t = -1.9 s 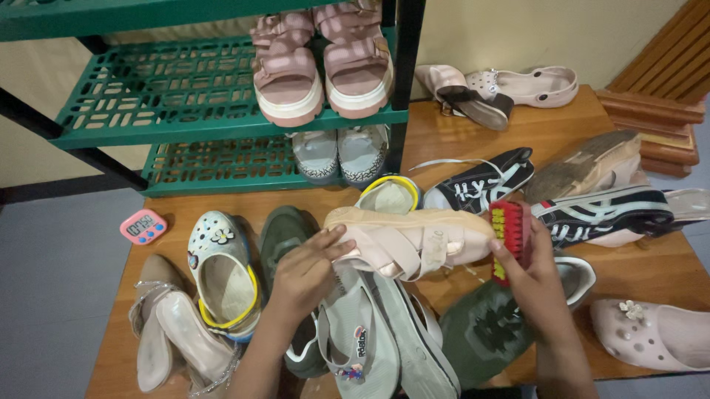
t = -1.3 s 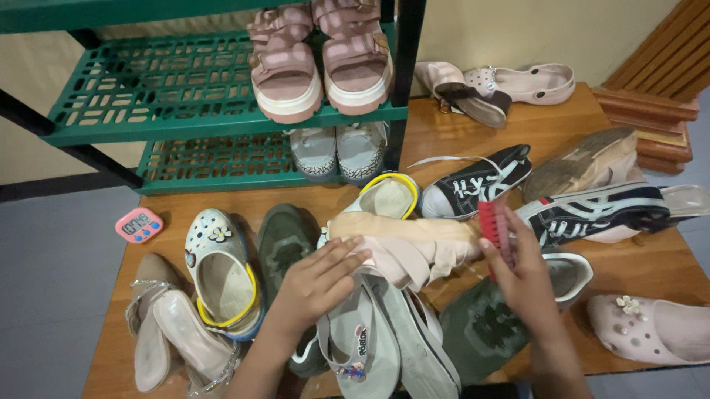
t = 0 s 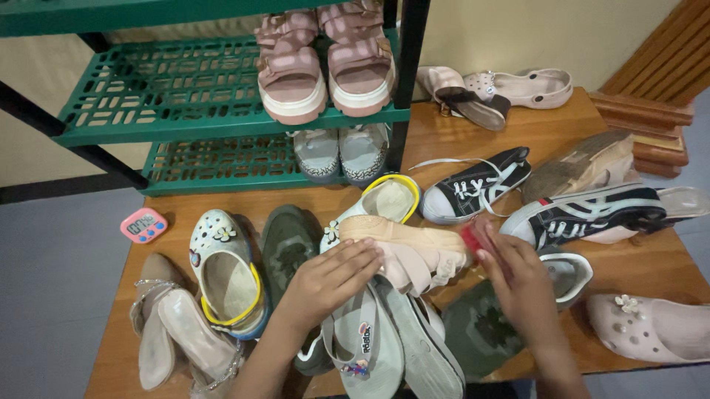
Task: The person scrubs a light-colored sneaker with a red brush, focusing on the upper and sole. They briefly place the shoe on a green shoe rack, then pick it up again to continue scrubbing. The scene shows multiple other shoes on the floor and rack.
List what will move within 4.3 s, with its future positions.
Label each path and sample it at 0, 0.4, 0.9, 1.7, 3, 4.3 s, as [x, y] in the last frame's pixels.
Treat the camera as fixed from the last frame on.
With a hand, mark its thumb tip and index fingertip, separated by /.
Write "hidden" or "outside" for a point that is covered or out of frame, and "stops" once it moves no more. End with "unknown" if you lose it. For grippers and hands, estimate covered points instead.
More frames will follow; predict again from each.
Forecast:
pale pink strap sneaker: [404, 249] [393, 247] [404, 248] [406, 251] [396, 248] [387, 250]
red scrub brush: [484, 245] [434, 243] [481, 250] [478, 251] [445, 251] [438, 256]
right hand: [480, 254]/[486, 225] [433, 257]/[435, 225] [478, 260]/[483, 229] [476, 265]/[481, 234] [445, 276]/[441, 242] [433, 278]/[433, 245]

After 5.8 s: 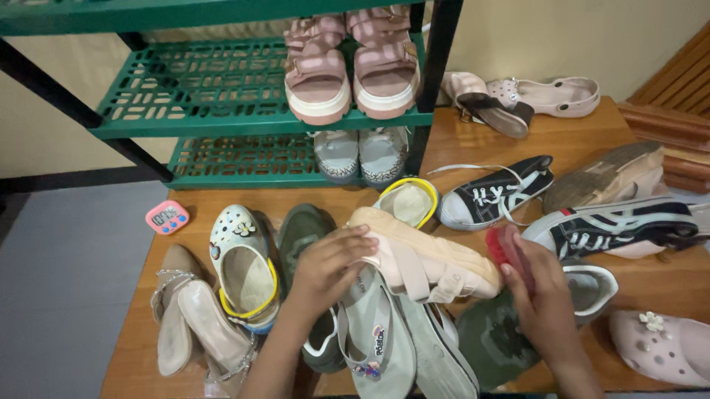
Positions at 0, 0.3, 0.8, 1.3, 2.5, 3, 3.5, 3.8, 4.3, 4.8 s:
pale pink strap sneaker: [425, 257] [425, 247] [428, 246] [429, 238] [420, 206] [423, 232] [416, 249] [419, 247] [420, 235] [420, 234]
red scrub brush: [510, 257] [527, 267] [529, 264] [528, 257] [512, 255] [515, 252] [471, 250] [488, 255] [456, 267] [441, 274]
left hand: [364, 264]/[371, 250] [350, 249]/[353, 235] [344, 245]/[349, 228] [371, 270]/[361, 225] [349, 243]/[342, 225] [370, 231]/[356, 208] [393, 289]/[395, 236] [398, 284]/[374, 216] [391, 271]/[360, 204] [393, 275]/[361, 206]
right hand: [506, 269]/[517, 239] [540, 264]/[538, 243] [509, 282]/[535, 245] [510, 262]/[534, 236] [499, 265]/[524, 241] [507, 261]/[531, 239] [464, 261]/[481, 230] [481, 268]/[500, 240] [449, 290]/[454, 260] [431, 296]/[441, 263]

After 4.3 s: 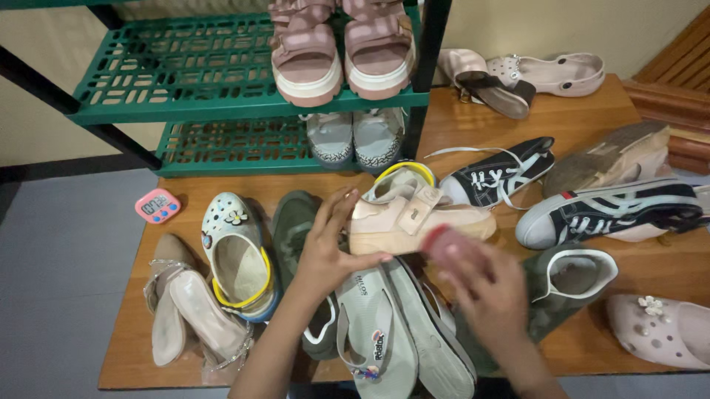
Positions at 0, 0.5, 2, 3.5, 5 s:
red scrub brush: [455, 255] [439, 262] [428, 270] [466, 254] [451, 248]
right hand: [447, 277]/[453, 248] [429, 284]/[439, 251] [415, 290]/[425, 254] [452, 272]/[462, 235] [444, 267]/[447, 234]

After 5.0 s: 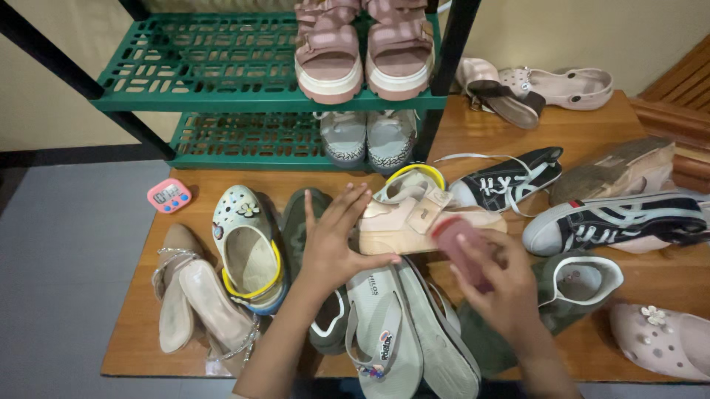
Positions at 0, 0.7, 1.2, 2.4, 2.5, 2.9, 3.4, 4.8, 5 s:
red scrub brush: [463, 250] [490, 250] [478, 254] [408, 271] [404, 265] [404, 266] [501, 256] [519, 256] [512, 274]
left hand: [396, 265]/[367, 194] [393, 262]/[363, 194] [396, 268]/[368, 197] [389, 273]/[371, 201] [385, 274]/[375, 204] [388, 277]/[376, 205] [393, 274]/[374, 202] [384, 257]/[364, 194] [385, 258]/[364, 194]
right hand: [454, 269]/[459, 236] [477, 263]/[498, 231] [467, 279]/[483, 237] [396, 292]/[405, 250] [390, 287]/[397, 243] [399, 298]/[391, 255] [491, 272]/[506, 234] [503, 270]/[523, 232] [493, 292]/[510, 252]

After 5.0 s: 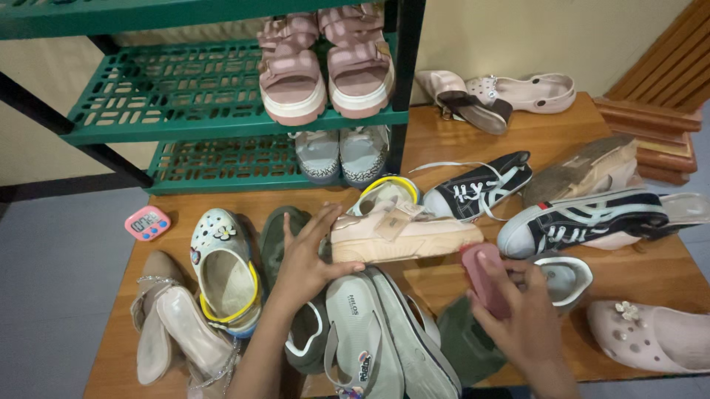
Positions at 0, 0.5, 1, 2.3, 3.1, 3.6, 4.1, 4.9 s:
red scrub brush: [487, 278] [478, 269] [432, 278] [430, 285] [470, 267] [460, 274] [422, 278] [464, 275]
left hand: [363, 270]/[339, 208] [367, 276]/[343, 209] [366, 276]/[341, 209] [367, 279]/[342, 210] [370, 283]/[345, 218] stops
right hand: [471, 297]/[484, 257] [463, 287]/[479, 244] [425, 311]/[425, 258] [421, 311]/[423, 268] [460, 270]/[481, 232] [451, 284]/[471, 241] [406, 296]/[422, 255] [455, 280]/[477, 241]

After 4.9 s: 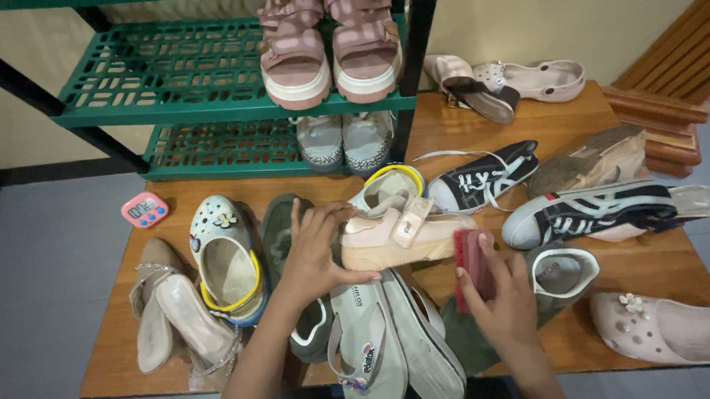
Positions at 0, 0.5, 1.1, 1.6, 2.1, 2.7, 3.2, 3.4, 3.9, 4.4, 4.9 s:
pale pink strap sneaker: [408, 235] [407, 235] [407, 235] [412, 237] [408, 238] [405, 237] [400, 242] [397, 246] [394, 241] [487, 230] [455, 218]
red scrub brush: [473, 268] [486, 244] [432, 267] [389, 279] [419, 282] [464, 263] [463, 251] [461, 250] [466, 251] [531, 275] [521, 235]
left hand: [377, 281]/[351, 213] [379, 280]/[352, 212] [377, 280]/[353, 213] [369, 280]/[358, 218] [368, 286]/[360, 216] [368, 286]/[359, 209] [358, 253]/[351, 211] [362, 255]/[355, 220] [396, 224]/[386, 221] [526, 190]/[491, 191] [442, 252]/[466, 193]
right hand: [463, 274]/[486, 235] [480, 243]/[498, 213] [413, 284]/[431, 242] [378, 307]/[383, 261] [414, 308]/[413, 268] [452, 278]/[469, 234] [451, 259]/[472, 218] [451, 259]/[471, 219] [460, 256]/[479, 219] [545, 292]/[566, 244] [518, 253]/[560, 218]

